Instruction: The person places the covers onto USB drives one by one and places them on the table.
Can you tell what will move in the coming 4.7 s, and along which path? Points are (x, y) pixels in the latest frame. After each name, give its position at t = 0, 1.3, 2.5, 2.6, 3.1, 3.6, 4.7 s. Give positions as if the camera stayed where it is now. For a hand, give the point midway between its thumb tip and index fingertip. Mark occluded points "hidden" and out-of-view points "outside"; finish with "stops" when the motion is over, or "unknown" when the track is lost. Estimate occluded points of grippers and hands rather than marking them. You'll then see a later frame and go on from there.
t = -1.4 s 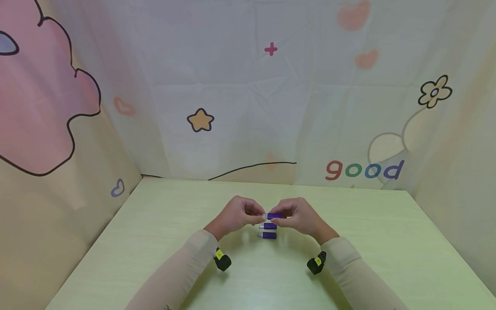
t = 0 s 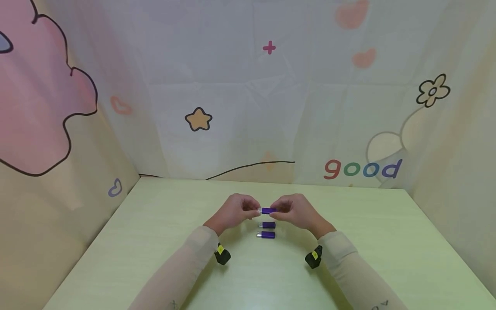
left hand: (262, 209) (261, 213) (261, 213) (260, 212) (252, 201) (248, 198) (247, 201)
right hand: (269, 210) (271, 215) (272, 215) (273, 213) (278, 206) (283, 204) (288, 206)

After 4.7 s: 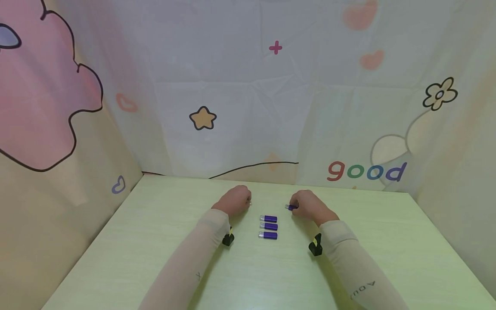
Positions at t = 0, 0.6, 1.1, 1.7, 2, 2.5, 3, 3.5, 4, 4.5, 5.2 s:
purple USB drive: (292, 208) (291, 210) (291, 210) (290, 210) (288, 210) (285, 214) (281, 217) stops
clear USB cap: (250, 203) (249, 207) (248, 207) (246, 207) (246, 208) (249, 211) (254, 214) (259, 218) (262, 218) stops
left hand: (249, 201) (246, 204) (246, 205) (247, 204) (247, 206) (251, 209) (256, 212) (260, 215) (264, 215) stops
right hand: (290, 207) (290, 210) (289, 210) (287, 210) (286, 210) (282, 214) (279, 216) stops

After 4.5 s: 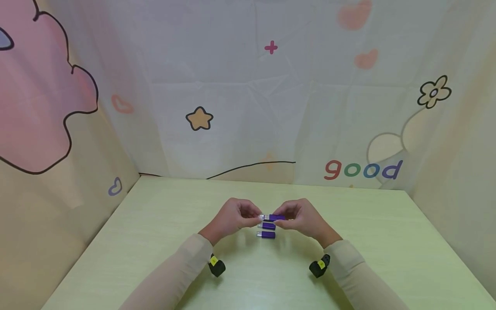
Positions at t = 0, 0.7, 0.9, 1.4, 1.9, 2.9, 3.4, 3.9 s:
purple USB drive: (276, 217) (275, 217) (275, 217) (274, 217) (274, 217) (271, 213) (269, 204) (269, 207)
clear USB cap: (262, 217) (263, 217) (264, 217) (265, 217) (265, 217) (263, 213) (260, 204) (261, 207)
left hand: (263, 215) (264, 215) (264, 215) (265, 215) (266, 215) (265, 211) (263, 203) (262, 204)
right hand: (273, 217) (273, 216) (273, 216) (272, 216) (272, 216) (269, 212) (270, 204) (270, 206)

